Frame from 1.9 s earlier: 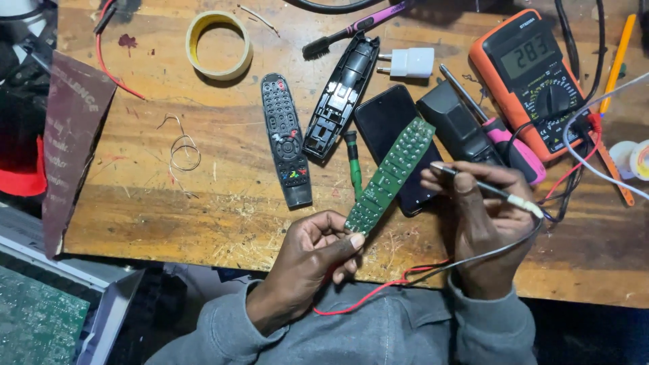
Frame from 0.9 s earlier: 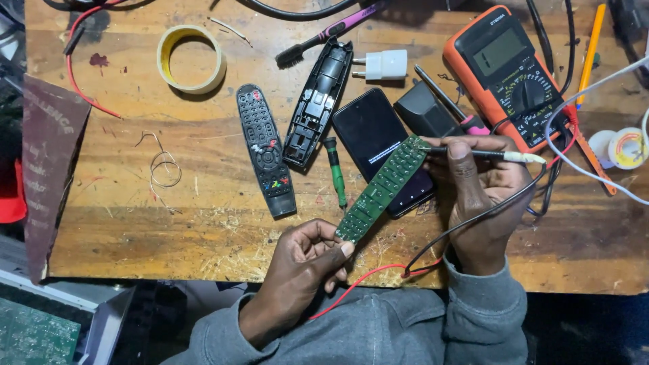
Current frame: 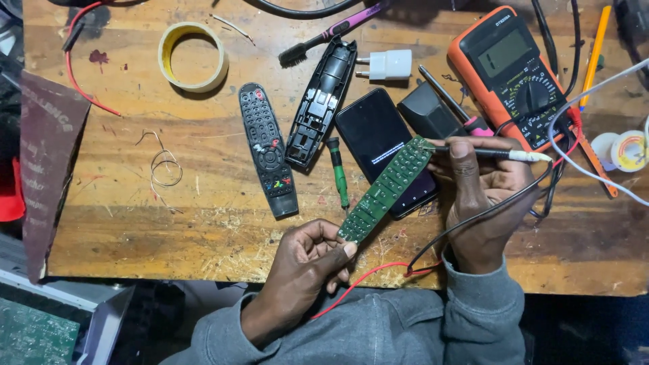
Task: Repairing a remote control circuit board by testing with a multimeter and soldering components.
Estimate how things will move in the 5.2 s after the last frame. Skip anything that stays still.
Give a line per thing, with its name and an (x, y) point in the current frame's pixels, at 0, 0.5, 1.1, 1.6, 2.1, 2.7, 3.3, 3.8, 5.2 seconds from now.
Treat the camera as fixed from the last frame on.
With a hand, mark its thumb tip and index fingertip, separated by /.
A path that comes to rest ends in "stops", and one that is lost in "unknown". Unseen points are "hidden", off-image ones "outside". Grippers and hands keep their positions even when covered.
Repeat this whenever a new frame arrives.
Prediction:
green and brown circuit board: (385, 192) (386, 192) (386, 192) (385, 194) (385, 194) (389, 181) (351, 207) (226, 191) (152, 192)
black multimeter probe: (492, 153) (492, 153) (489, 153) (488, 154) (489, 155) (452, 180) (394, 224) (369, 213) (361, 178)
left hand: (356, 246)/(343, 247) (355, 244)/(346, 248) (355, 246)/(346, 248) (356, 247)/(346, 249) (356, 248)/(345, 251) (356, 241)/(349, 243) (341, 229)/(346, 199) (210, 177)/(217, 175) (82, 178)/(181, 160)
right hand: (460, 139)/(468, 133) (458, 140)/(462, 144) (453, 138)/(453, 147) (452, 140)/(454, 146) (452, 141)/(453, 149) (399, 183)/(422, 174) (357, 226)/(365, 212) (368, 223)/(361, 209) (263, 207)/(277, 204)

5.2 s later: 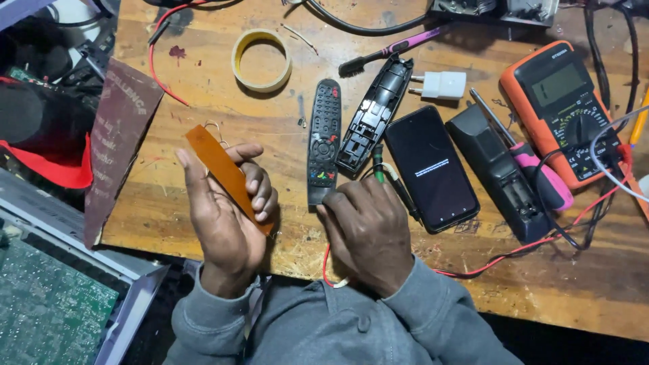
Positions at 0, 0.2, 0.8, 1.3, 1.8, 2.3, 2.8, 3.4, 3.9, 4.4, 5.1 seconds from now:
green and brown circuit board: (229, 179) (251, 174) (297, 130) (266, 124) (365, 201) (387, 251) (383, 251) (435, 253) (432, 263) (404, 265) (431, 266)
small metal component: hidden hidden hidden hidden (431, 223) (444, 255) (432, 251) (469, 254) (465, 256) (471, 259) (462, 261)
left hand: (177, 159)/(255, 154) (283, 168)/(289, 166) (293, 159)/(291, 105) (311, 132)/(306, 126) (427, 228)/(423, 221) (437, 256)/(445, 236) (430, 255)/(429, 234) (420, 261)/(427, 226) (418, 266)/(421, 240) (434, 296)/(435, 225) (425, 268)/(456, 250)
right hand: (319, 206)/(331, 205) (320, 217)/(323, 217) (336, 228)/(343, 230) (363, 227)/(368, 230) (434, 234)/(446, 225) (454, 253)/(461, 249) (431, 252)/(441, 256) (465, 260)/(479, 244) (467, 262)/(479, 248) (477, 260)/(478, 252) (477, 266)/(482, 261)

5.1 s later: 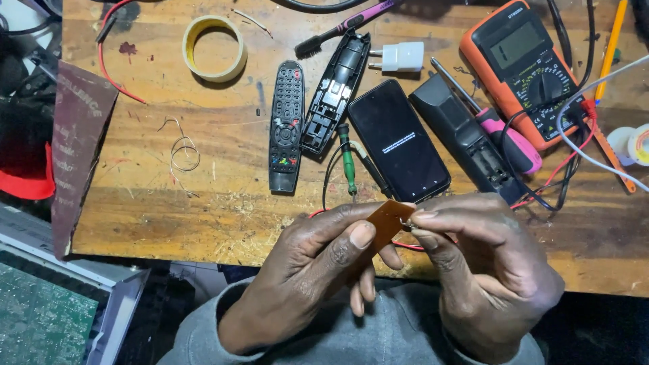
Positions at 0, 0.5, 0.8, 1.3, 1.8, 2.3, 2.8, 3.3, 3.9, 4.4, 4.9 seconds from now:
green and brown circuit board: (377, 231) (380, 232) (382, 228) (384, 224) (388, 221) (371, 234) (372, 226) (385, 219) (388, 219) (389, 220) (399, 237)
small metal component: (408, 223) (411, 215) (409, 212) (405, 214) (405, 213) (399, 224) (392, 229) hidden hidden hidden hidden
left hand: (367, 232)/(406, 214) (373, 230)/(408, 207) (373, 229)/(407, 204) (374, 228)/(405, 203) (378, 233)/(405, 203) (387, 232)/(389, 233) (384, 229)/(384, 230) (377, 235)/(382, 220) (381, 233)/(386, 218) (381, 235)/(388, 219) (398, 247)/(390, 223)
right hand: (423, 225)/(428, 220) (426, 216)/(428, 210) (428, 210)/(426, 206) (423, 212)/(421, 202) (421, 214)/(420, 206) (427, 230)/(411, 222) (398, 238)/(399, 221) (405, 223)/(403, 216) (403, 215)/(415, 211) (401, 213)/(414, 208) (415, 230)/(428, 209)

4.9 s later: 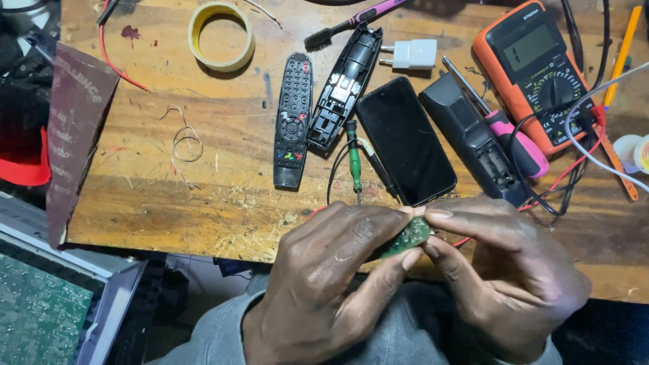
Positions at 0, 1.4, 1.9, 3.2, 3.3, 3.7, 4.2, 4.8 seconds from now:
green and brown circuit board: (406, 238) (374, 179) (374, 162) (318, 185) (337, 187) stops
soldering iron: hidden hidden hidden hidden hidden (528, 136) (487, 158) (430, 188)
coiled solder wire: (188, 146) (188, 146) (188, 146) (188, 146) (188, 146) (195, 144) (204, 142) (322, 217)
left hand: (414, 252)/(406, 227) (383, 196)/(369, 163) (364, 164)/(359, 146) (288, 171)/(290, 159) (230, 149)/(229, 138) (180, 101)/(173, 106) (206, 141)/(204, 132) (318, 177)/(312, 153)
right hand: (427, 234)/(441, 213) (458, 181)/(454, 170) (585, 93)/(590, 79) unknown

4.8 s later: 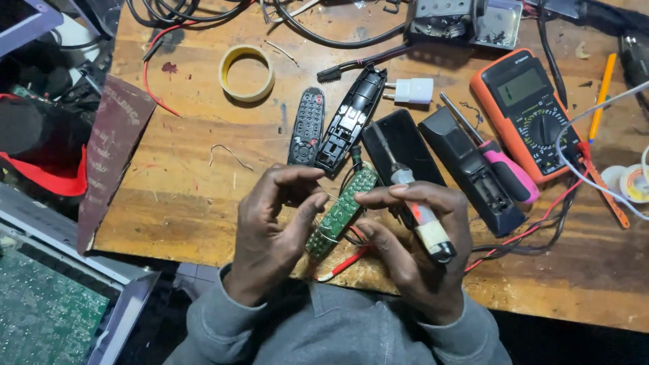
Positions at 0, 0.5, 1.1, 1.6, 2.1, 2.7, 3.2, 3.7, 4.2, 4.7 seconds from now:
green and brown circuit board: (342, 212) (342, 212) (342, 212) (339, 200) (332, 223) (337, 221) (340, 222) (338, 221) (330, 224) (329, 222)
soldering iron: (417, 206) (411, 202) (394, 210) (396, 168) (405, 175) (412, 171) (415, 171) (409, 166) (394, 169) (389, 166)
coiled solder wire: (324, 233) (333, 244) (343, 245) hidden hidden hidden (351, 193) hidden hidden hidden
left hand: (322, 195)/(317, 174) (342, 226)/(348, 211) (344, 226)/(344, 228) (337, 200)/(333, 204) (341, 192)/(341, 194) (340, 185)/(340, 188) (338, 189)/(335, 194) (349, 196)/(344, 199) (343, 191)/(331, 196) (340, 193)/(328, 196)
right hand: (364, 221)/(403, 196) (380, 212)/(398, 194) (360, 224)/(382, 203) (362, 187)/(381, 163) (364, 182)/(395, 165) (376, 181)/(399, 163) (379, 185)/(406, 164) (371, 183)/(397, 162) (361, 185)/(382, 163) (359, 182)/(375, 160)

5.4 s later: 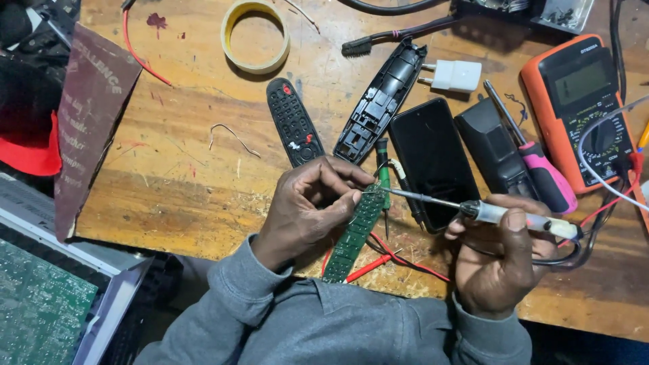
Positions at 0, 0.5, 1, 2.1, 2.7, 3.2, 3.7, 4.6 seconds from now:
soldering iron: (492, 214) (482, 210) (481, 211) (491, 218) (482, 216) (490, 217) (476, 256) (471, 254)
coiled solder wire: (366, 193) (368, 193) (368, 194) (367, 195) (367, 196) (367, 196) (372, 199) (376, 203)
left hand: (359, 196)/(349, 198) (360, 198)/(350, 201) (361, 199)/(349, 201) (361, 199)/(349, 202) (362, 200)/(350, 204) (362, 201)/(351, 205) (368, 204)/(360, 206) (373, 205)/(363, 210)
right hand: (513, 212)/(495, 205) (502, 206)/(484, 201) (499, 205)/(482, 202) (509, 220)/(501, 206) (498, 220)/(489, 208) (508, 222)/(497, 209) (486, 258)/(492, 245) (480, 261)/(488, 247)

